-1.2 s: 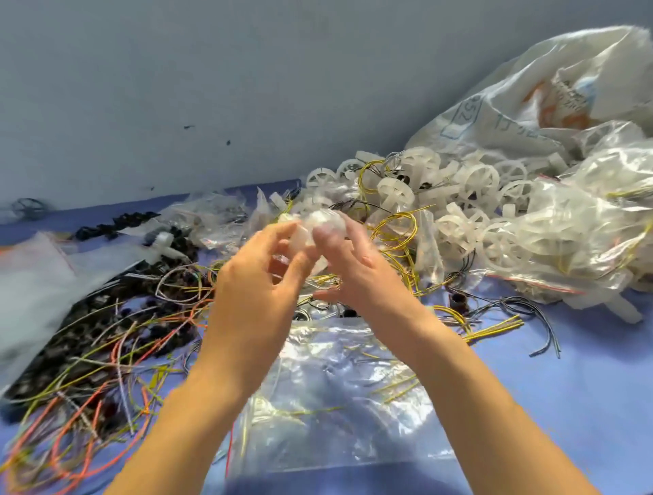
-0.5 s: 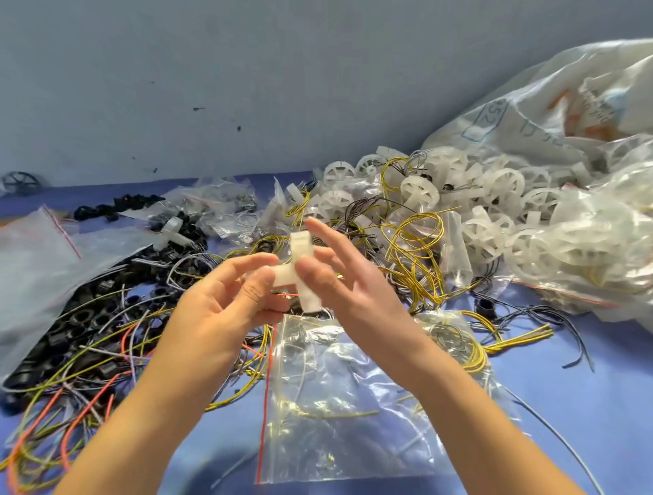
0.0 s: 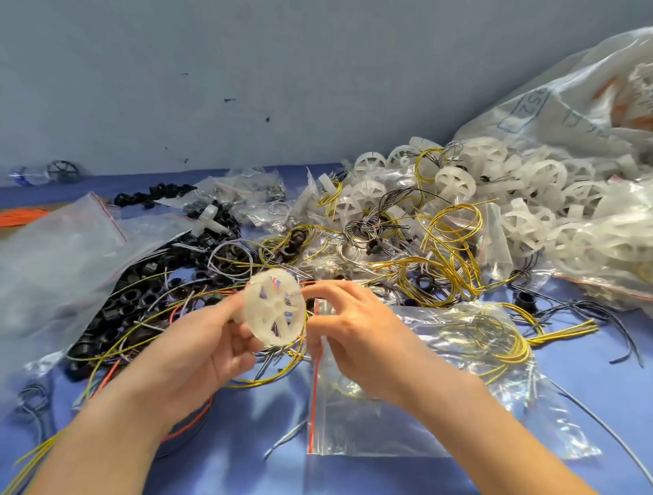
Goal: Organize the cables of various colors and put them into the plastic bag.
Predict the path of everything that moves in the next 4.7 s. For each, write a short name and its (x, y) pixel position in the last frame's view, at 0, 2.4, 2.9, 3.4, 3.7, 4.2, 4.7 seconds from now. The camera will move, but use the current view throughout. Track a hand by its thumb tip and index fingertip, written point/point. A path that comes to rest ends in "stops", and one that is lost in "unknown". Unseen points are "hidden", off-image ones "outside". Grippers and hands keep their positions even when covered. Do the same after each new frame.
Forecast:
large clear zip bag with red seal: (428, 383) (425, 383) (426, 383) (412, 377) (403, 378) stops
white plastic spoked wheel: (274, 306) hidden hidden (468, 341) stops
white plastic spoked wheel: (349, 209) (349, 209) (349, 209) (349, 209) (349, 209) (349, 206) (341, 169)
right hand: (330, 334)/(312, 352) (323, 323)/(314, 330) (331, 320)/(307, 318) (361, 272)/(339, 265) (391, 250)/(370, 245) (449, 230)/(425, 222) (467, 230)/(443, 220)

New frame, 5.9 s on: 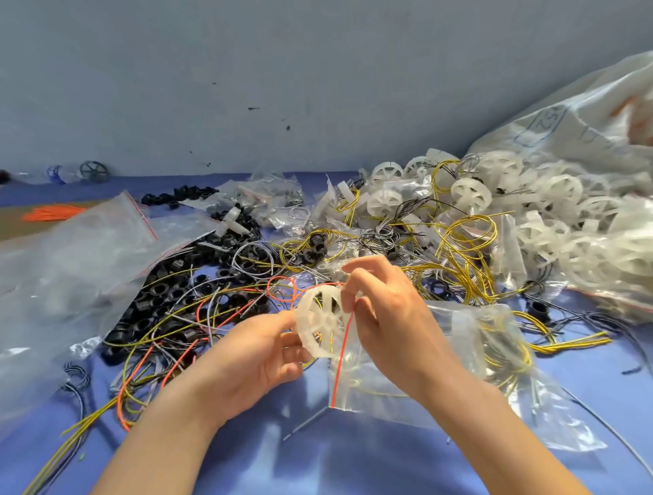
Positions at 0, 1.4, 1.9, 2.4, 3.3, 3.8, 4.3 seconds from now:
large clear zip bag with red seal: (444, 369) (443, 369) (442, 372) (439, 376) (422, 378) stops
white plastic spoked wheel: (322, 320) hidden hidden hidden (417, 342) stops
small clear zip bag of metal parts: (508, 253) (508, 253) (508, 253) (508, 253) (508, 253) (508, 253) (536, 252)
right hand: (365, 304)/(347, 305) (346, 313)/(332, 316) (344, 317)/(328, 319) (348, 291)/(327, 276) (499, 236)/(479, 226) (528, 256)/(508, 253) (551, 255)/(532, 253)

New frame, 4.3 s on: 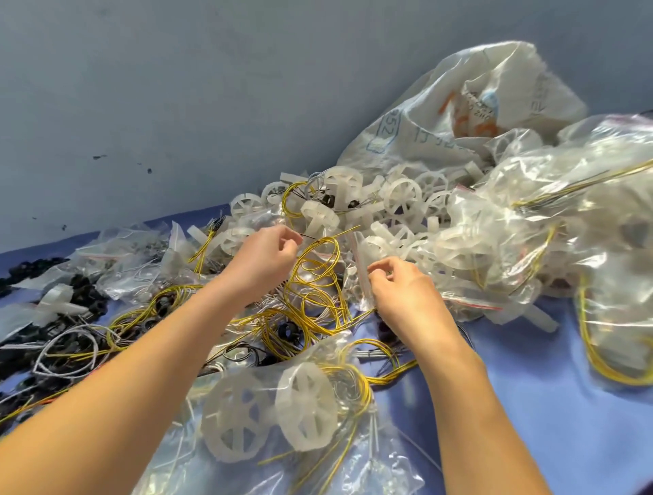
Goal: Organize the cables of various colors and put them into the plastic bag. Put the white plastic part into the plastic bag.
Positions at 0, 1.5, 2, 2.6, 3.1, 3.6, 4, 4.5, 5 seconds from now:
small clear zip bag of metal parts: (362, 274) (211, 257) (98, 283) (99, 305) (104, 348) (99, 339) (125, 338) (112, 330) (61, 384)
left hand: (294, 238)/(301, 237) (204, 281)/(215, 273) (108, 321)/(129, 312) (97, 327)/(126, 320) (122, 333)/(145, 328) (111, 335)/(136, 324) (125, 358)/(157, 345) (124, 347)/(158, 343) (120, 356)/(142, 342)
right hand: (379, 271)/(366, 272) (251, 274)/(248, 282) (109, 340)/(121, 305) (118, 343)/(104, 338) (103, 363)/(91, 346) (92, 372)/(97, 337) (126, 360)/(118, 343) (130, 360)/(133, 345) (109, 376)/(115, 349)

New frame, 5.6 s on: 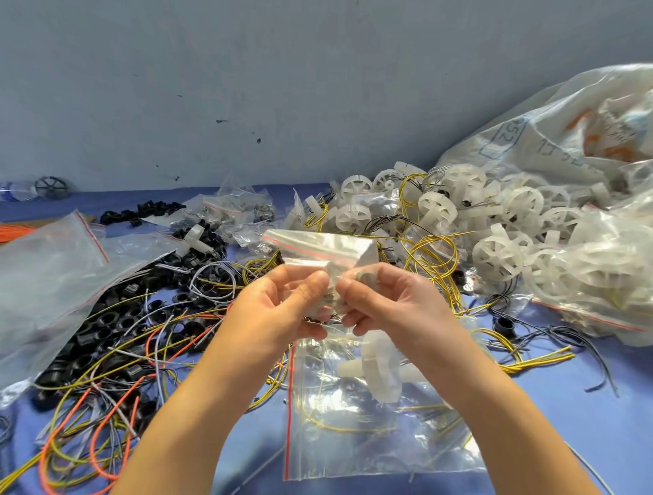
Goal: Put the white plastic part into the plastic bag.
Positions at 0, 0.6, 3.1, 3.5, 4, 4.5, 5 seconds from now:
large clear zip bag with red seal: (390, 405) (390, 405) (409, 413) (408, 411) (400, 409) (402, 406) (399, 400)
small clear zip bag of metal parts: (326, 261) (324, 284) hidden hidden hidden hidden hidden
left hand: (324, 278)/(331, 279) (326, 287)/(326, 287) (316, 379)/(321, 380) (216, 303)/(233, 293) (298, 329)/(310, 307) (257, 297)/(262, 285) (278, 375)/(294, 360)
right hand: (340, 289)/(340, 291) (332, 315)/(331, 276) (337, 319)/(309, 309) (314, 324)/(285, 318) (308, 322)/(285, 320) (307, 328)/(298, 313) (315, 319)/(300, 302)

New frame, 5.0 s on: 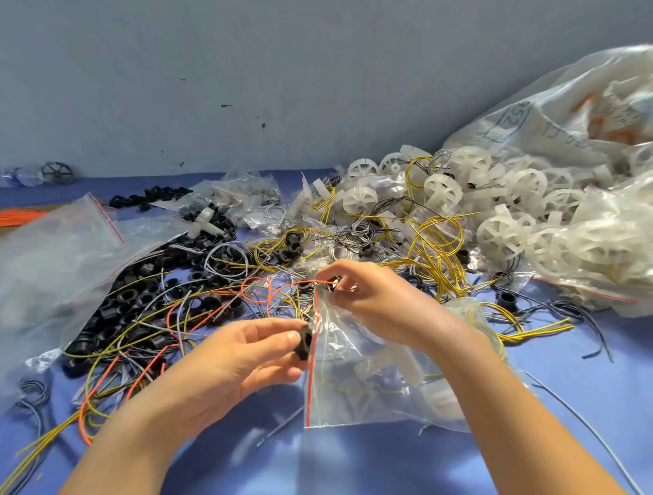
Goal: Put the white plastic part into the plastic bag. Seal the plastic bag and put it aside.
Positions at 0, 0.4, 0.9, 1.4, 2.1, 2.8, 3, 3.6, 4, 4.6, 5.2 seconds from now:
large clear zip bag with red seal: (408, 365) (396, 359) (400, 281) (394, 245) (393, 288) (409, 258) (392, 309) (377, 294) (371, 295) (366, 302) (362, 303)
white plastic spoked wheel: hidden hidden (446, 320) (409, 312) (402, 354) (420, 329) (409, 363) (395, 345) (398, 348) (387, 353) (388, 354)
white plastic spoked wheel: (400, 362) (401, 354) (402, 307) (386, 286) (387, 327) (408, 324) (384, 363) (371, 331) (372, 333) (365, 335) (360, 331)
black plastic ring nut: (304, 343) (329, 331) (366, 312) (340, 267) (337, 302) (355, 307) (357, 350) (347, 330) (346, 326) (337, 331) (334, 330)
left hand: (298, 341)/(310, 329) (306, 306)/(331, 329) (323, 251)/(324, 261) (320, 147)/(324, 148) (338, 192)/(346, 191) (300, 114)/(300, 50) (320, 192)/(319, 164) (333, 208)/(333, 179) (322, 205)/(331, 199) (305, 200)/(307, 195) (329, 217)/(338, 209)
right hand: (328, 291)/(314, 276) (334, 282)/(319, 266) (411, 184)/(404, 150) (478, 140)/(486, 95) (467, 192)/(439, 195) (568, 119)/(514, 137) (468, 185)/(446, 189) (340, 219)/(337, 214) (328, 205)/(326, 204) (343, 207)/(335, 203) (345, 208)/(337, 213)

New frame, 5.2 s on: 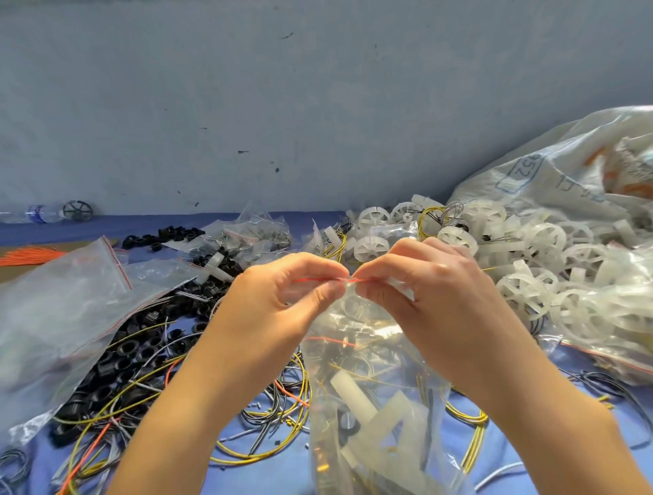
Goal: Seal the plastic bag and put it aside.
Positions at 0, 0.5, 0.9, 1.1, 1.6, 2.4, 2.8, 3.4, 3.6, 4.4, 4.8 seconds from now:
large clear zip bag with red seal: (380, 390) (371, 395) (360, 391) (360, 390) (361, 395) (364, 393) (367, 392) (370, 390) (373, 392) (379, 381) (397, 357)
white plastic spoked wheel: (408, 449) (400, 463) (390, 457) (389, 455) (391, 453) (393, 457) (393, 455) (397, 462) (400, 469) (413, 458) (434, 425)
white plastic spoked wheel: (377, 427) (365, 423) (350, 419) (348, 420) (349, 418) (351, 420) (351, 416) (354, 418) (357, 425) (372, 427) (400, 405)
left hand: (344, 289)/(354, 281) (341, 288)/(348, 282) (343, 289)/(348, 287) (357, 288)/(363, 283) (370, 295)/(367, 292) (377, 291)/(378, 297) (379, 280)/(368, 293) (381, 280)/(371, 294) (382, 274)/(363, 292) (335, 272)/(324, 298) (318, 272)/(332, 282)
right hand: (361, 280)/(352, 282) (367, 279)/(362, 286) (376, 273)/(370, 278) (377, 273)/(372, 274) (368, 282)/(360, 279) (358, 284)/(357, 268) (360, 282)/(358, 276) (368, 269)/(363, 273) (369, 265)/(365, 268) (430, 246)/(418, 251) (481, 230)/(456, 227)

